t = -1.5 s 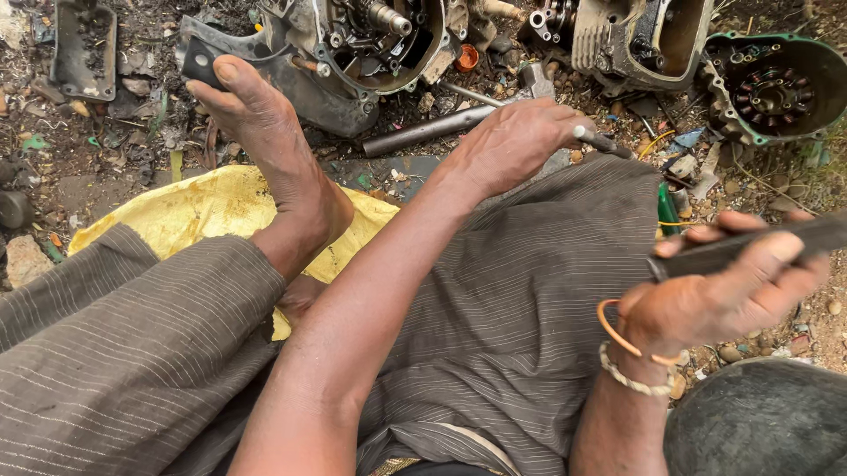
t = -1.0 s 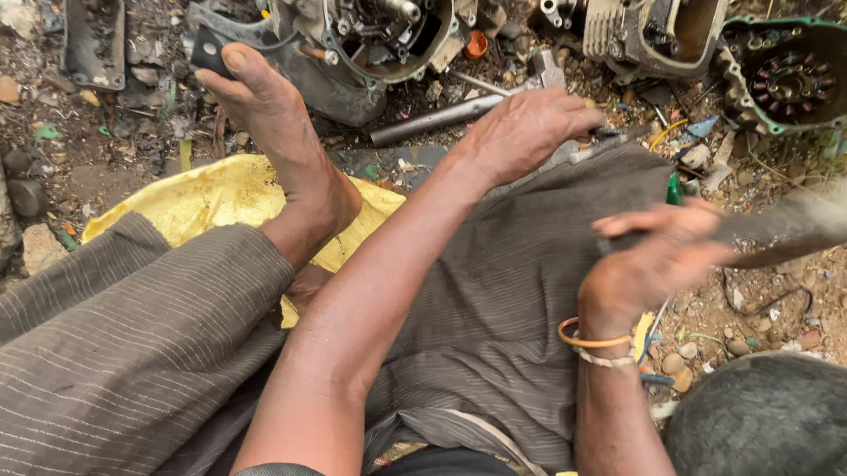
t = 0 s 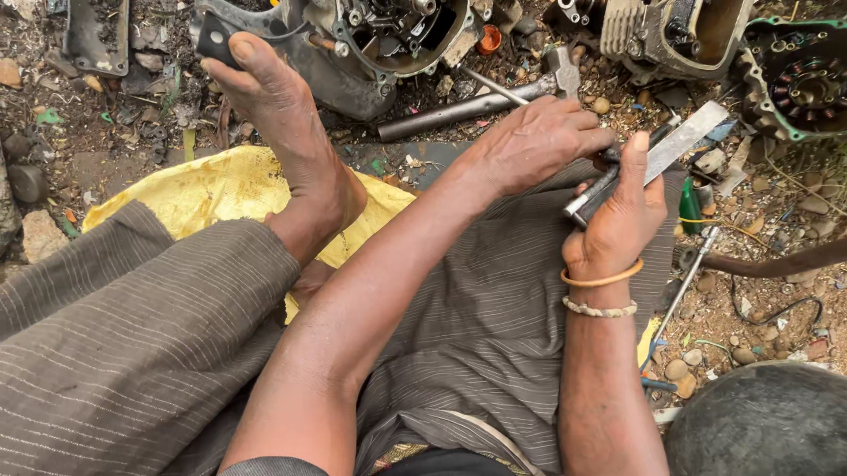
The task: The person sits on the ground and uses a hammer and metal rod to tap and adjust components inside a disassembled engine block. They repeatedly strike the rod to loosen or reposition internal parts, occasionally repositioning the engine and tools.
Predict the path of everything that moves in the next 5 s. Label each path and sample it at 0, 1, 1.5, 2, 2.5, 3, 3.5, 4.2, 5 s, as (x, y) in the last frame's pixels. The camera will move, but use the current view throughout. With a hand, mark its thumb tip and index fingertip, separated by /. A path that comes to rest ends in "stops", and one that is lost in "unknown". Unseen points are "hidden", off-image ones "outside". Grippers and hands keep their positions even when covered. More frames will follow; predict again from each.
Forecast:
flat steel bar: (648, 163) (770, 256) (784, 229) (737, 197) (714, 175) hidden hidden (677, 227) (677, 227)
T-handle socket wrench: (576, 135) (583, 135) (581, 145) (572, 145) (570, 142) (573, 144) (546, 112) (531, 137) (551, 144)
left hand: (577, 143)/(602, 133) (573, 135)/(598, 130) (569, 141)/(595, 139) (563, 144)/(587, 145) (583, 167)/(592, 143) (613, 177)/(609, 151) (590, 166)/(589, 131) (521, 154)/(529, 136) (536, 145)/(556, 128)
right hand: (649, 143)/(628, 153) (693, 207)/(683, 201) (674, 194)/(658, 193) (643, 180)/(639, 181) (705, 177)/(695, 191) (754, 47)/(694, 64) (551, 87)/(560, 80) (547, 163)/(560, 123) (579, 187)/(573, 151)

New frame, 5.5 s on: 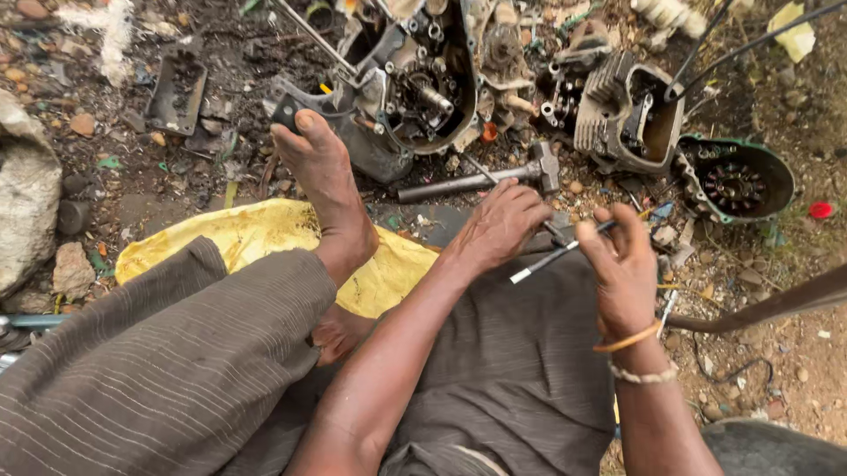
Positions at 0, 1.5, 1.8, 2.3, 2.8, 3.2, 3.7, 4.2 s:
T-handle socket wrench: (540, 218) (528, 211) (540, 222) (542, 217) (542, 221) (537, 218) (536, 224) (521, 231)
left hand: (538, 220)/(549, 215) (534, 216)/(538, 209) (527, 215)/(542, 211) (534, 218)/(543, 203) (525, 222)/(548, 206) (529, 221)/(545, 209) (522, 227)/(540, 213) (517, 231)/(529, 219)
right hand: (578, 236)/(612, 199) (553, 245)/(559, 222) (584, 244)/(629, 200) (562, 250)/(599, 208) (555, 252)/(562, 211) (561, 240)/(582, 216) (539, 250)/(551, 225) (528, 271)/(530, 253)

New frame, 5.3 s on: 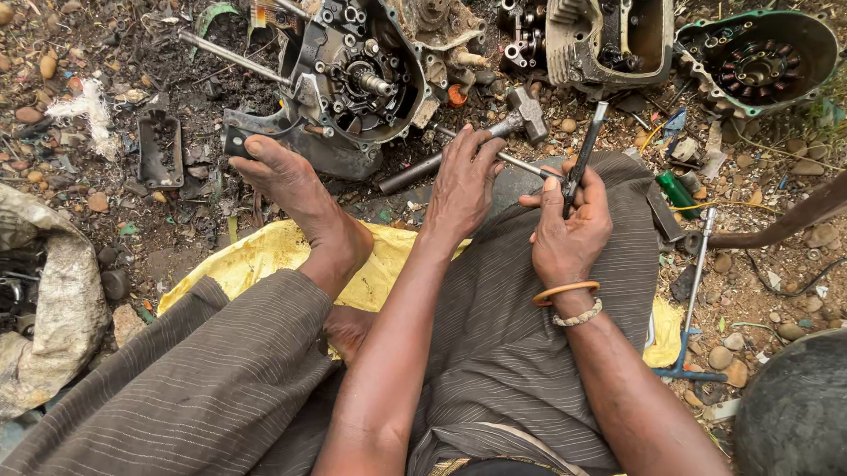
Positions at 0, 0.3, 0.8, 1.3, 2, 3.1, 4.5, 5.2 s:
T-handle socket wrench: (529, 168) (524, 166) (527, 161) (528, 152) (535, 154) (530, 153) (533, 148) (509, 157)
left hand: (498, 164)/(499, 140) (499, 164)/(498, 143) (515, 167)/(525, 146) (508, 149)/(521, 137) (511, 153)/(512, 143) (481, 177)/(482, 182) (461, 169)/(464, 176) (416, 167)/(424, 171)
right hand: (551, 180)/(565, 163) (552, 181)/(564, 165) (551, 172)/(550, 162) (598, 171)/(591, 151) (523, 153)/(521, 142) (536, 145)/(536, 145) (531, 139)/(537, 132) (491, 150)/(516, 130)

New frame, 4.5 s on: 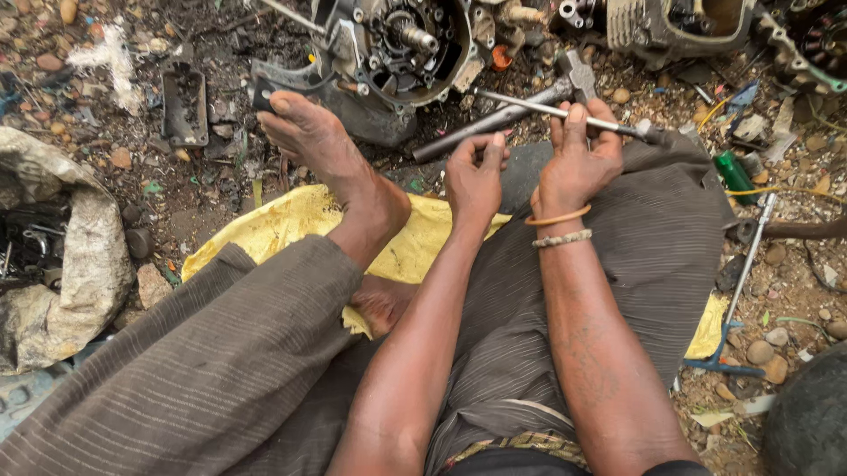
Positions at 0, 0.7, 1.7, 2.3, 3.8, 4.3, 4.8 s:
T-handle socket wrench: (582, 119) (554, 124) (510, 139) (517, 133) (522, 120) (530, 135) (611, 169)
left hand: (500, 139)/(502, 148) (451, 136)/(458, 140) (485, 110)/(499, 113) (492, 100)/(505, 123) (481, 100)/(492, 97) (472, 120)/(480, 107) (456, 105)/(463, 104)
right hand: (582, 109)/(589, 101) (540, 118)/(569, 97) (514, 130)/(530, 117) (526, 132)/(552, 110) (528, 116)/(558, 89) (548, 114)/(534, 109) (651, 140)/(621, 144)

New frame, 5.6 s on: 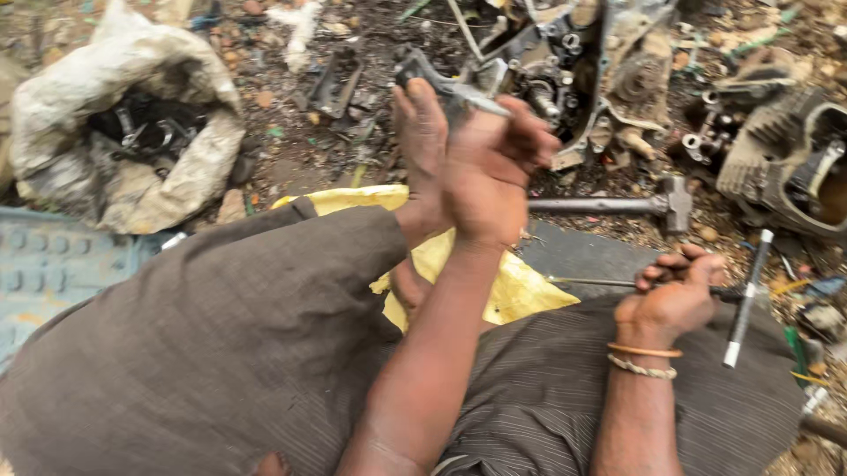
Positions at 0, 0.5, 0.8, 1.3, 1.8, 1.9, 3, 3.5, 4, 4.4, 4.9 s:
T-handle socket wrench: (655, 287) (638, 288) (598, 285) (592, 292) (587, 280) stops
engine crankcase with bracket: (556, 86) (556, 86) (556, 86) (556, 86) (556, 86) (556, 86) (551, 39) outside (594, 41) (583, 58) (579, 65)
left hand: (485, 130)/(510, 116) (598, 212)/(599, 217) (610, 252)/(593, 278) (588, 269)/(555, 288) (523, 190)/(517, 198) (496, 161)/(493, 165) (590, 28)/(584, 6) unknown
right hand: (725, 259)/(691, 252) (691, 258)/(693, 254) (599, 293)/(626, 260) (633, 306)/(642, 285) (652, 285)/(670, 293) (640, 283)/(661, 280) (736, 70)/(722, 29) outside outside (793, 11)/outside (573, 226)/(577, 225)

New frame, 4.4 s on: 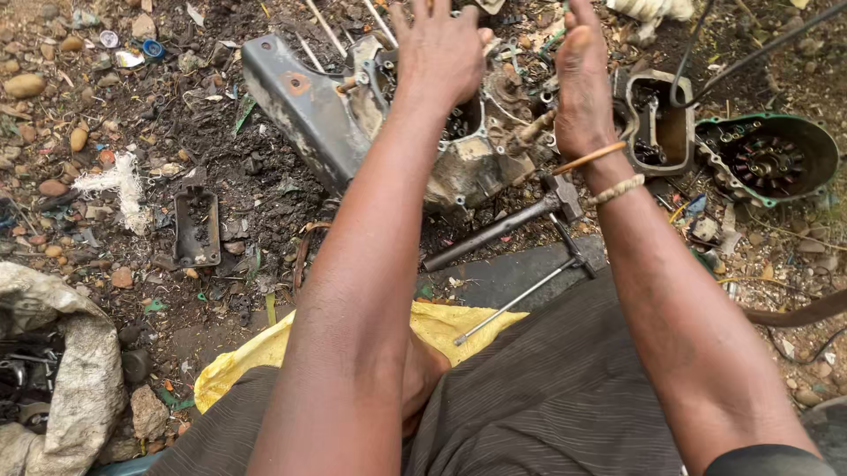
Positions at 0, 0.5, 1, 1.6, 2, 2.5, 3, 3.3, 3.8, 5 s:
engine crankcase with bracket: (430, 119) (432, 131) (416, 121) (419, 120) (416, 120) (414, 119) (419, 122) (425, 115) (436, 123) (421, 190)
steel-handled hammer: (503, 227) (503, 227) (502, 223) (495, 212) (491, 209) (495, 211) (512, 223) (562, 283) (556, 338) (505, 415)
left hand: (485, 34)/(466, 13) (378, 65)/(322, 30) (316, 83)/(298, 46) (320, 92)/(304, 56) (316, 96)/(299, 60) (318, 95)/(298, 59) (319, 92)/(304, 58) (337, 87)/(308, 47) (338, 92)/(313, 53) outside/(601, 419)
right hand: (583, 45)/(584, 2) (494, 252)/(497, 247) (477, 206)/(516, 211) (491, 197)/(517, 198) (483, 204)/(511, 208) (500, 189)/(501, 190) (525, 188)/(514, 194) (544, 264)/(546, 265) (541, 338)/(544, 311) (699, 338)/(719, 327)

